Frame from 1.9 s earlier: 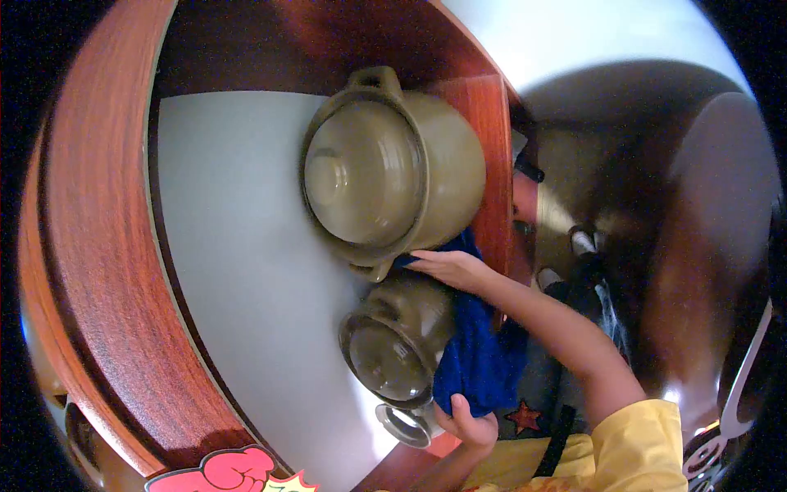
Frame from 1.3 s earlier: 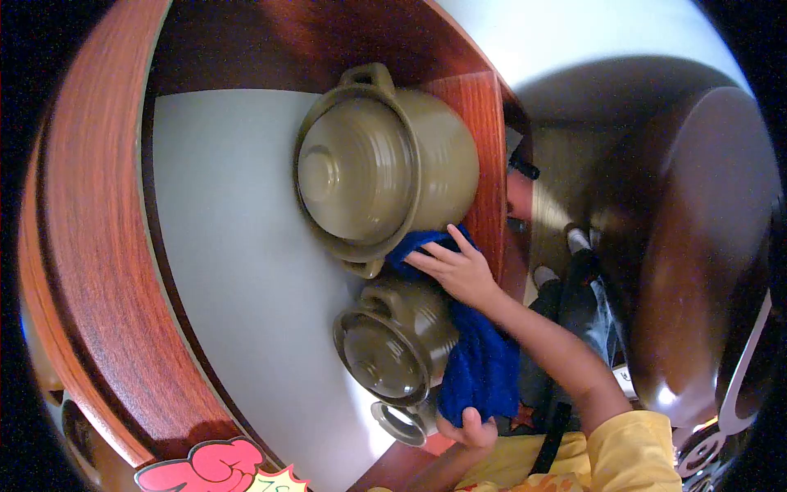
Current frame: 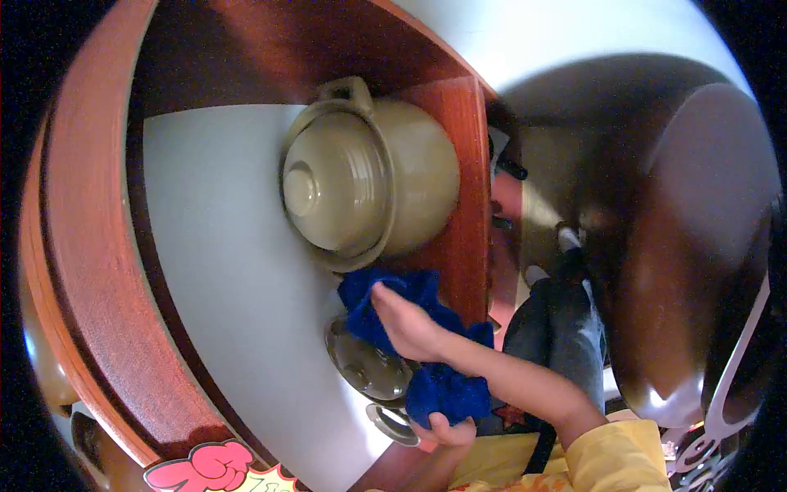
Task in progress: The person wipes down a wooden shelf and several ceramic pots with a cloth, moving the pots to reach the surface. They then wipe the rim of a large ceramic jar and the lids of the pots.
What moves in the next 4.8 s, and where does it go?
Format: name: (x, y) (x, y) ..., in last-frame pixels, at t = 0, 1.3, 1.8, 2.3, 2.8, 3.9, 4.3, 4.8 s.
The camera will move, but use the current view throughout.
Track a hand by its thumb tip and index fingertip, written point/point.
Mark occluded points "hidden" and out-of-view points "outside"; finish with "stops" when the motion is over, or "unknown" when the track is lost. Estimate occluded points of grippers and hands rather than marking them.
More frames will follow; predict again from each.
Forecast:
blue cloth: (437, 363) (478, 253) (414, 260) (418, 200) (407, 196) (442, 218) (466, 241) (401, 320)
left hand: (432, 416)/(418, 386) (259, 360)/(255, 350) (266, 295)/(274, 272) (289, 269)/(302, 250) (359, 270)/(346, 261) (369, 261)/(357, 254) (314, 266)/(304, 263) (301, 236)/(296, 227)
right hand: (376, 286)/(361, 289) (612, 240)/(608, 200) (463, 234)/(469, 203) (375, 203)/(382, 154) (375, 202)/(376, 147) (455, 201)/(445, 177) (452, 230)/(447, 186) (425, 390)/(409, 361)

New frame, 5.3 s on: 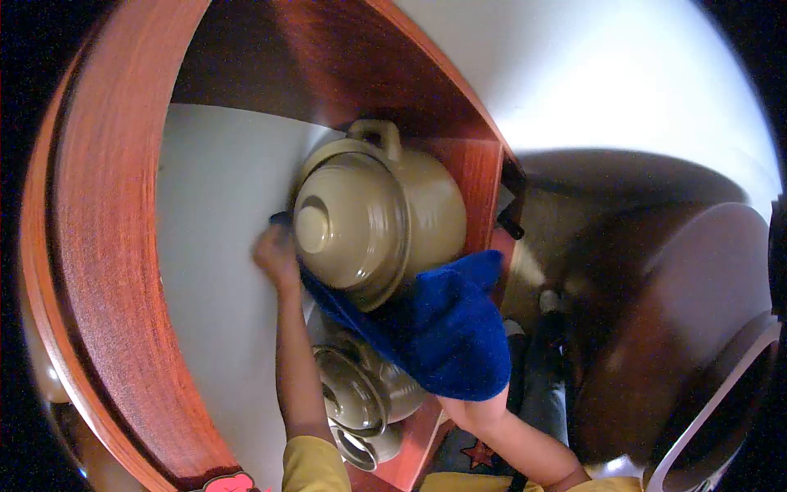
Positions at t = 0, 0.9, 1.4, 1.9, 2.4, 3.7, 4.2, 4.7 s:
blue cloth: (430, 330) (393, 303) (386, 305) (413, 293) (415, 299) (408, 308) (373, 302) (377, 269)
left hand: (285, 235)/(279, 229) (289, 172)/(301, 182) (299, 179)/(309, 183) (325, 242)/(299, 221) (330, 239)/(302, 222) (322, 309)/(315, 302) (249, 264)/(241, 242) (330, 171)/(307, 164)
right hand: (484, 355)/(453, 321) (423, 297)/(421, 266) (414, 289)/(414, 248) (415, 282)/(415, 240) (423, 277)/(421, 238) (427, 276)/(423, 238) (431, 273)/(428, 237) (419, 278)/(420, 239)

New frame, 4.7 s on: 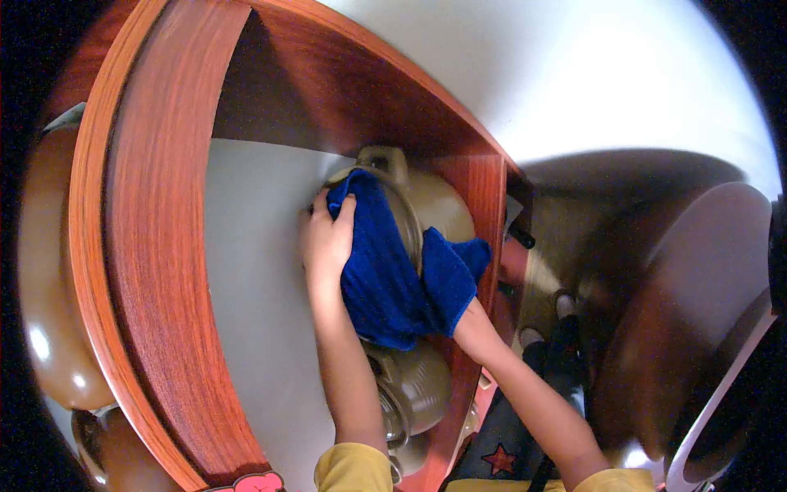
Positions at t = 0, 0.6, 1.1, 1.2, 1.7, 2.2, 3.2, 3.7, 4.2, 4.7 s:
blue cloth: (393, 285) (409, 280) (400, 278) (400, 267) (400, 279) (420, 290) (400, 280) (417, 290) (438, 314) (431, 252)
left hand: (344, 196)/(323, 190) (409, 257)/(406, 236) (311, 179)/(298, 181) (320, 168)/(296, 165) (327, 187)/(322, 189) (364, 188)/(352, 190) (359, 175)/(350, 175) (398, 230)/(400, 218) (393, 313)/(405, 294) (374, 322)/(350, 315)
right hand: (433, 292)/(432, 255) (438, 292)/(436, 260) (440, 294)/(440, 261) (441, 292)/(441, 260) (304, 207)/(317, 206) (439, 296)/(435, 263) unknown

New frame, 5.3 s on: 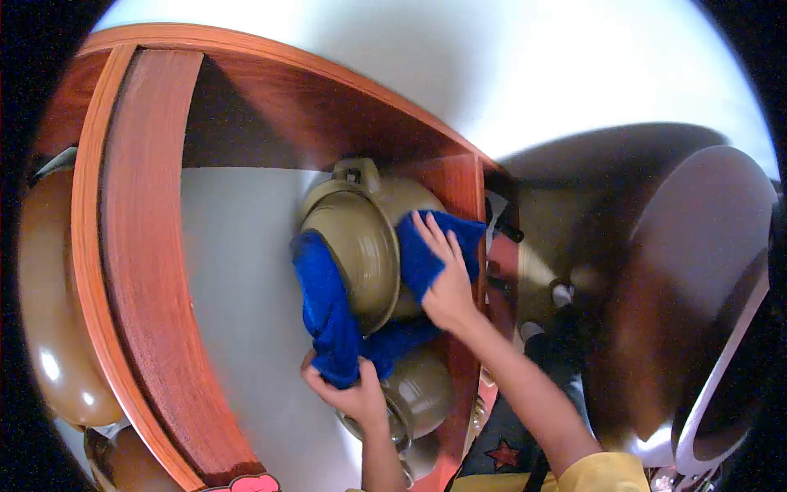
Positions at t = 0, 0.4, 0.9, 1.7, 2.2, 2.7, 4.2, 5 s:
blue cloth: (375, 344) (448, 333) (456, 308) (478, 291) (464, 269) (482, 275) (463, 287) (471, 320)
left hand: (361, 360)/(321, 354) (460, 381)/(414, 363) (476, 339)/(431, 334) (498, 325)/(462, 309) (492, 290)/(458, 285) (508, 300)/(470, 295) (446, 364)/(401, 353) (443, 400)/(403, 387)
right hand: (419, 276)/(412, 243) (438, 203)/(439, 193) (390, 171)/(389, 175) (450, 179)/(451, 172) (387, 170)/(386, 165) (425, 187)/(423, 170) (486, 182)/(486, 167) (468, 213)/(489, 192)

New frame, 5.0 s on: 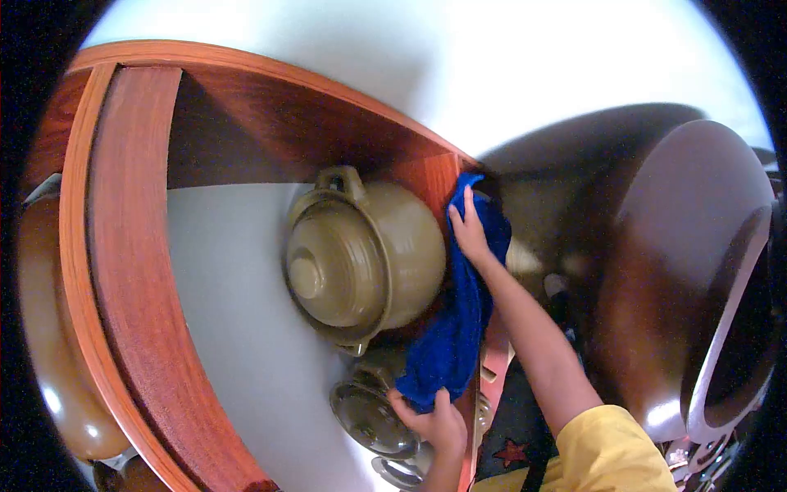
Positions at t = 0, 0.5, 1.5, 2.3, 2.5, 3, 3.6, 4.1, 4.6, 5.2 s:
blue cloth: (460, 314) (472, 389) (448, 368) (467, 378) (470, 383) (495, 389) (499, 394) (485, 401) (474, 434) outside
left hand: (440, 393)/(400, 384) (460, 424)/(421, 412) (438, 441)/(402, 436) (435, 454)/(406, 450) (440, 451)/(413, 445) (445, 447)/(415, 437) (448, 450)/(419, 437) (433, 456)/(406, 442) (435, 485)/(428, 461) outside/(446, 470)
right hand: (449, 209)/(468, 186) (463, 325)/(478, 304) (470, 351)/(460, 332) (515, 347)/(511, 337) (512, 350)/(508, 344) (526, 376)/(523, 372) (536, 397)/(533, 390) (541, 396)/(538, 388) (537, 395)/(529, 388) outside

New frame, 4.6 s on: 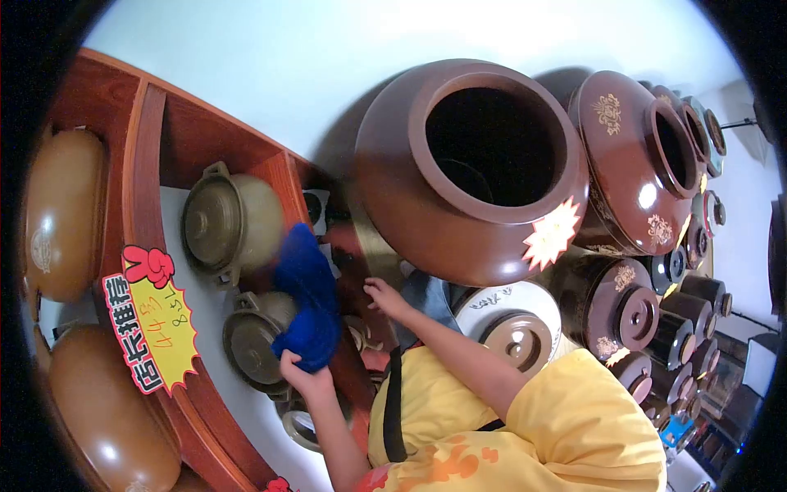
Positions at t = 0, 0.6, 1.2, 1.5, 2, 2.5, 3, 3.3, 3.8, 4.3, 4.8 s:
blue cloth: (310, 298) (344, 343) (455, 274) (403, 255) (335, 181) (370, 291) (361, 286) (398, 293) (440, 232) (408, 201) (389, 110)
left hand: (295, 355)/(287, 338) (295, 344)/(292, 322) (451, 294)/(418, 267) (402, 263)/(372, 253) (338, 190)/(319, 190) (369, 301)/(359, 302) (319, 282)/(323, 267) (362, 288)/(309, 257) (467, 285)/(414, 228) (440, 252)/(394, 188) (392, 129)/(377, 89)
right hand: (366, 283)/(364, 288) (369, 332)/(355, 328) (478, 293)/(475, 258) (419, 260)/(405, 224) (337, 164)/(331, 149) (378, 286)/(371, 271) (360, 270)/(357, 253) (430, 261)/(421, 262) (461, 261)/(487, 240) (464, 253)/(459, 225) (488, 194)/(469, 174)

